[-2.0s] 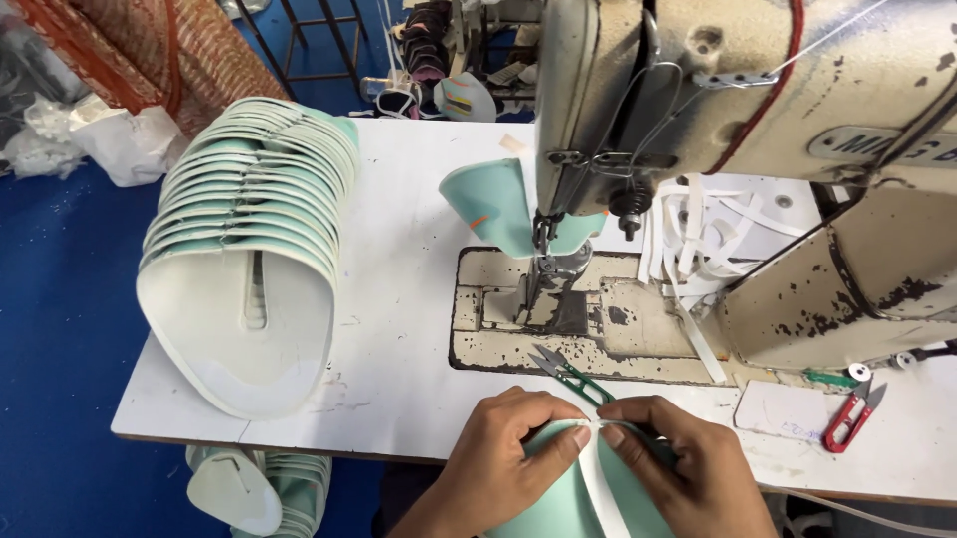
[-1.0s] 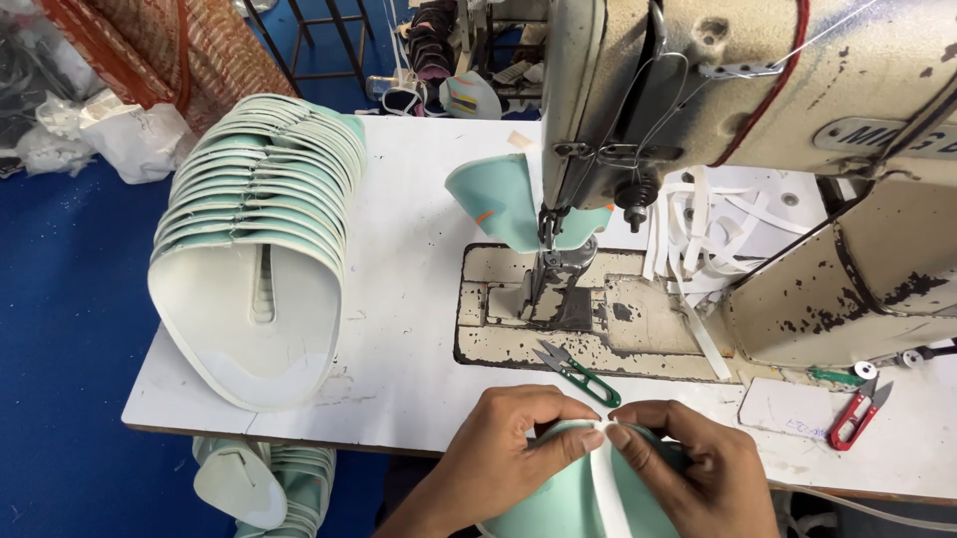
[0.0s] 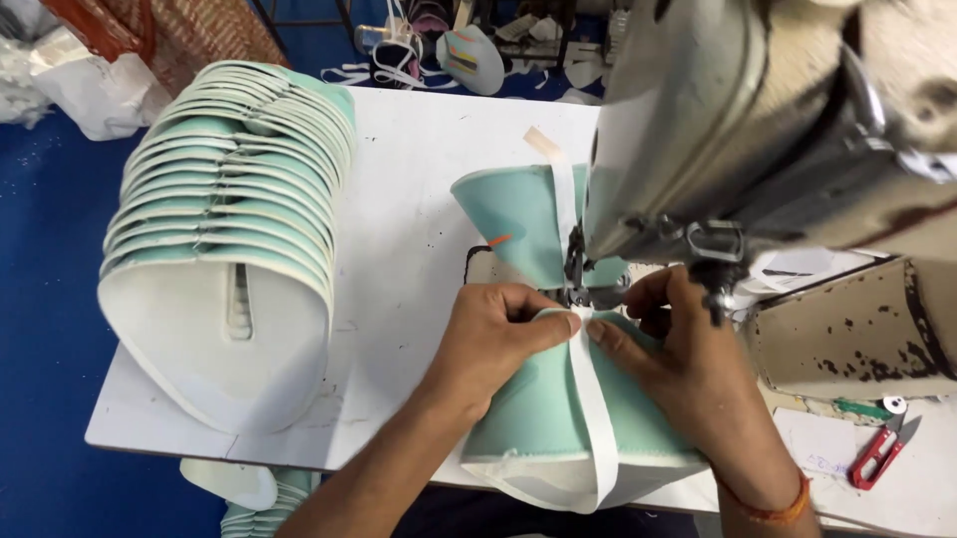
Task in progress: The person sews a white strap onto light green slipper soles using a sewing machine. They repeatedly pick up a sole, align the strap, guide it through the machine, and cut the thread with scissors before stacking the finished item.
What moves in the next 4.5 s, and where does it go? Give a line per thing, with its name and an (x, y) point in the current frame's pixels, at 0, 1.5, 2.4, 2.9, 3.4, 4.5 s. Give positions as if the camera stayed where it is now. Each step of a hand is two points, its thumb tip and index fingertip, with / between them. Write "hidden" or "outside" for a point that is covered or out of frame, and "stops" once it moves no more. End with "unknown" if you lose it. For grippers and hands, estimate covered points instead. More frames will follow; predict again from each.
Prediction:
mint green shoe upper: (580, 407) (591, 396) (613, 402) (524, 384) (511, 371) (590, 390)
white strap: (592, 403) (582, 379) (582, 367) hidden hidden (566, 344)
left hand: (574, 323)/(570, 324) (564, 316)/(560, 291) (541, 370)/(588, 329) (602, 395)/(601, 387) (573, 393)/(567, 390) (567, 398)/(565, 355)
right hand: (602, 329)/(637, 305) (956, 404)/outside (619, 362)/(586, 342) unknown

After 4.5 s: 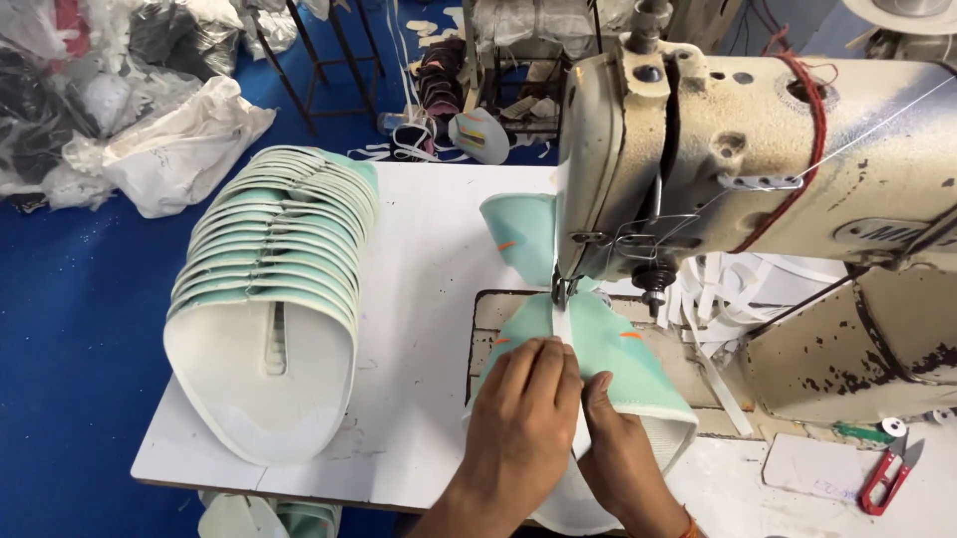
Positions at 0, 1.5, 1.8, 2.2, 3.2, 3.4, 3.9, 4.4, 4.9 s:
mint green shoe upper with white strap: (531, 236) (531, 236) (531, 236) (531, 236) (531, 236) (531, 236) (531, 236) (531, 236) (425, 406)
mint green shoe upper: (591, 389) (611, 357) (612, 370) (634, 375) (607, 346) (609, 337) (595, 350) (592, 291) (592, 291)
white strap: (565, 341) (576, 371) (577, 361) (623, 321) (598, 299) (600, 296) (583, 306) (568, 315) (554, 323)
green thread snips: hidden hidden hidden (601, 437) (601, 437) (601, 437) (601, 437) (603, 418) (605, 401)
left hand: (568, 386)/(565, 350) (550, 375)/(563, 327) (548, 374)/(557, 324) (576, 314)/(579, 314) (561, 300)/(564, 312) (564, 296)/(562, 314) (554, 308)/(561, 314) (607, 400)/(601, 358) (537, 367)/(535, 360)
right hand: (608, 374)/(570, 367) (604, 316)/(560, 326) (627, 345)/(577, 361) (694, 282)/(696, 297) (573, 358)/(597, 293) (580, 358)/(599, 293) (579, 370)/(596, 295) (626, 373)/(629, 335) (608, 418)/(606, 401)

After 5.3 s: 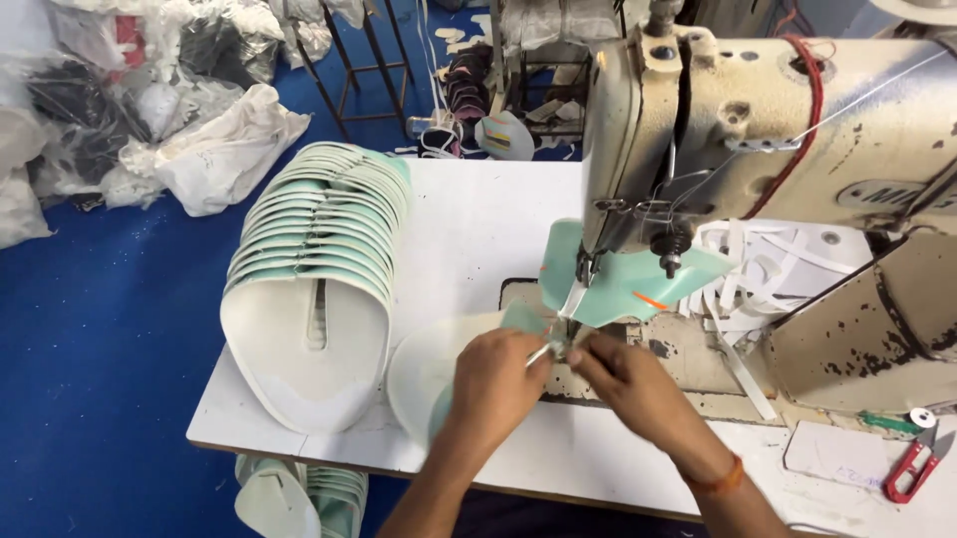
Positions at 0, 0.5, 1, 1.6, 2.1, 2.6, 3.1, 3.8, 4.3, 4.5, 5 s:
mint green shoe upper with white strap: (449, 374) (344, 90) (512, 124) hidden hidden hidden hidden hidden hidden hidden hidden
mint green shoe upper: (621, 276) (621, 276) (566, 264) (550, 234) (553, 231) stops
mint green shoe upper: (305, 351) (305, 351) (305, 351) (305, 351) (305, 351) (305, 351) (319, 338) (561, 412) (575, 449) (630, 472) (610, 432)
white strap: (574, 299) (574, 299) (579, 295) (576, 253) (574, 219) (579, 217) stops
white strap: (746, 380) (746, 380) (746, 380) (746, 380) (746, 380) (746, 380) (746, 380) (746, 380) (746, 380) (763, 403) (815, 476)
green thread snips: (562, 344) (610, 366) stops
left hand: (545, 351)/(540, 347) (507, 258)/(532, 271) (572, 290)/(575, 311) (565, 264)/(573, 287) (569, 264)/(573, 291) (573, 269)/(574, 298) (377, 412)/(344, 345) (554, 499)/(557, 464) (546, 421)/(532, 405) (607, 439)/(591, 414) (591, 396)/(586, 383)
right hand: (570, 355)/(579, 372) (602, 372)/(619, 337) (618, 338)/(593, 296) (644, 329)/(596, 274) (916, 326)/(948, 332) (952, 316)/outside (566, 458)/(566, 447) (637, 445)/(631, 403) (714, 386)/(698, 370) (702, 302)/(723, 295) (804, 500)/(810, 475)

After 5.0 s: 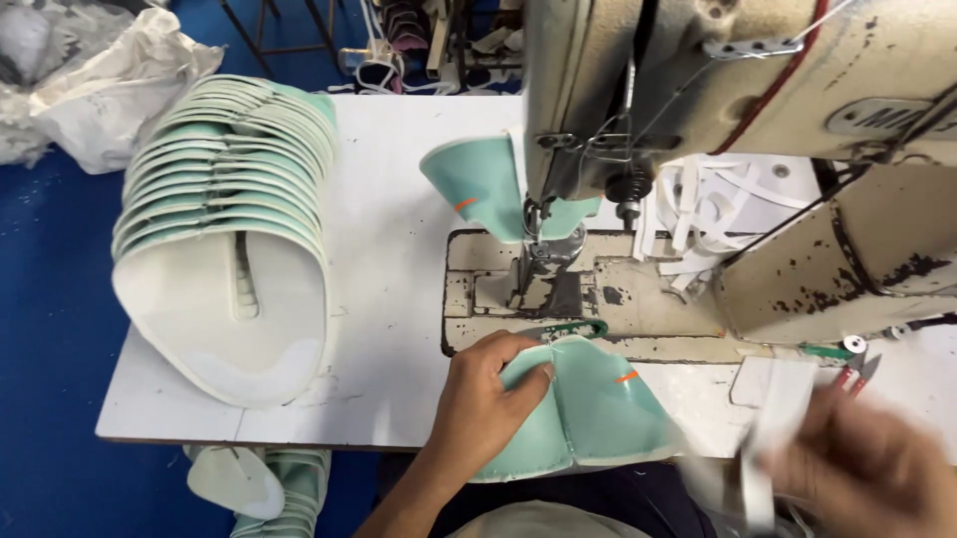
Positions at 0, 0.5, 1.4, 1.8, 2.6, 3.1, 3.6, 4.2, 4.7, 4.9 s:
mint green shoe upper: (568, 411) (565, 476) (571, 464) (572, 485) (541, 354) (540, 332) (552, 342) (562, 335) (558, 335) (550, 337)
white strap: (775, 433) (596, 479) (579, 475) (585, 482) (557, 378) (549, 340) (552, 329) (557, 320) (537, 298) (536, 323)
left hand: (549, 370)/(543, 355) (555, 424)/(571, 399) (564, 410)/(565, 380) (571, 414)/(573, 403) (539, 303)/(540, 301) (532, 254)/(528, 256) (537, 260)/(531, 249) (541, 253)/(536, 237) (503, 307)/(518, 257) (506, 302)/(543, 271)
right hand: (765, 460)/(771, 435) (593, 451)/(614, 411) (605, 404)/(597, 386) (593, 417)/(594, 398) (564, 304)/(603, 275) (552, 257)/(580, 235) (639, 250)/(673, 221) (847, 313)/(856, 324) (568, 285)/(549, 264) (570, 295)/(544, 287)

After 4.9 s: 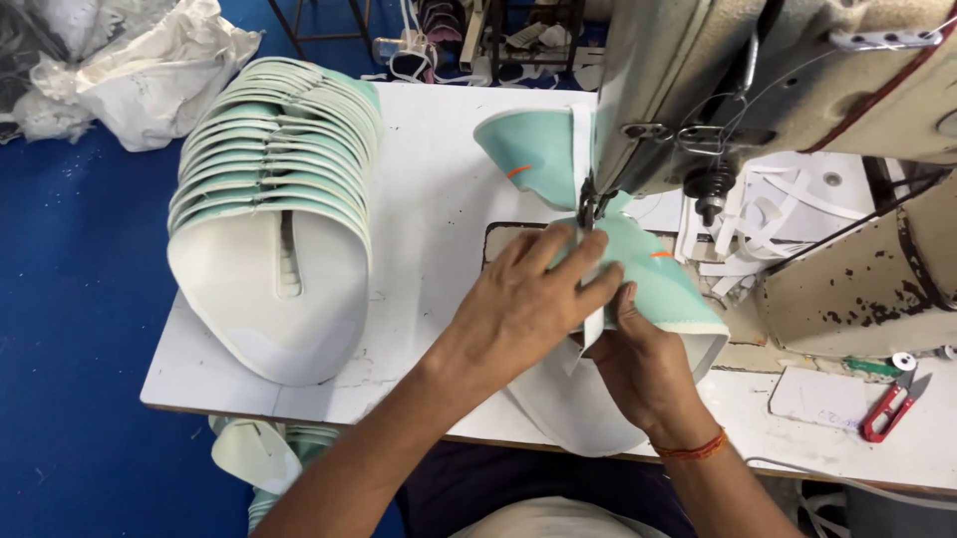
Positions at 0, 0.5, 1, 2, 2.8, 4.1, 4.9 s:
mint green shoe upper: (547, 154) (547, 154) (547, 154) (547, 154) (547, 154) (547, 154) (465, 251)
mint green shoe upper: (613, 329) (635, 325) (611, 286) (657, 306) (681, 318) (640, 251) (672, 238)
white strap: (594, 314) (598, 307) (594, 240) (615, 287) (673, 259) (666, 222) (592, 248)
left hand: (566, 290)/(608, 259) (583, 291)/(598, 257) (592, 297)/(596, 262) (591, 297)/(611, 256) (610, 241)/(617, 251) (597, 221)/(597, 230) (554, 278)/(560, 251)
right hand: (629, 287)/(600, 277) (647, 293)/(614, 279) (626, 293)/(589, 284) (641, 268)/(603, 279) (786, 197)/(762, 225) (601, 301)/(634, 219) (616, 356)/(613, 327)

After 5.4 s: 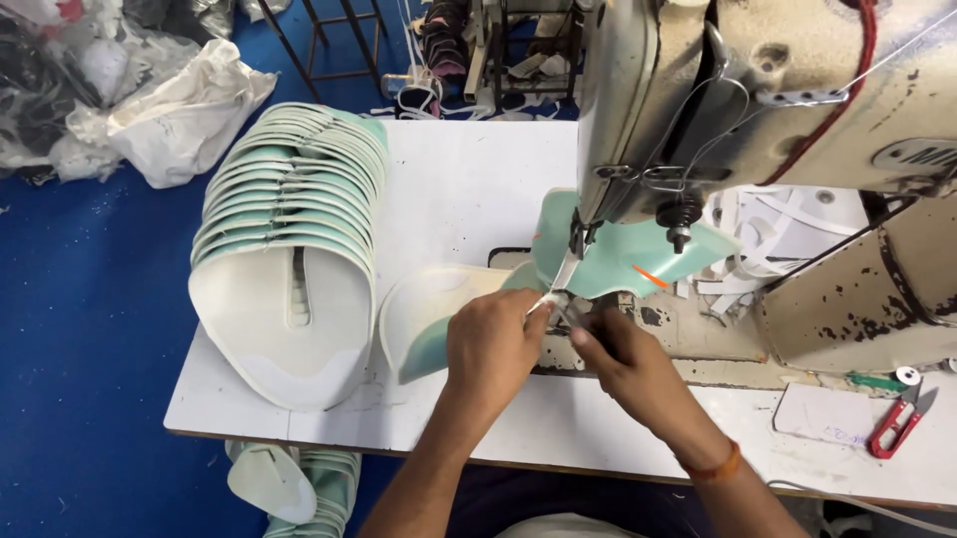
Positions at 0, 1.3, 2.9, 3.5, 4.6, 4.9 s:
mint green shoe upper: (621, 251) (563, 229) (533, 211) (560, 220) stops
mint green shoe upper: (283, 326) (283, 326) (283, 326) (322, 314) (557, 475) (594, 491)
white strap: (565, 272) (575, 266) (559, 187) (576, 200) (576, 200) hidden
green thread snips: (574, 314) (587, 385) (587, 385) (593, 388) (670, 387) (670, 387)
left hand: (546, 309)/(538, 312) (572, 274)/(575, 293) (552, 255)/(551, 294) (399, 370)/(352, 289) (500, 449)/(489, 410) (546, 439)/(541, 418)
right hand: (577, 333)/(585, 337) (612, 315)/(593, 272) (950, 302)/(941, 308) (608, 409)/(611, 382) (657, 471)/(650, 445) (637, 522)/(618, 417)

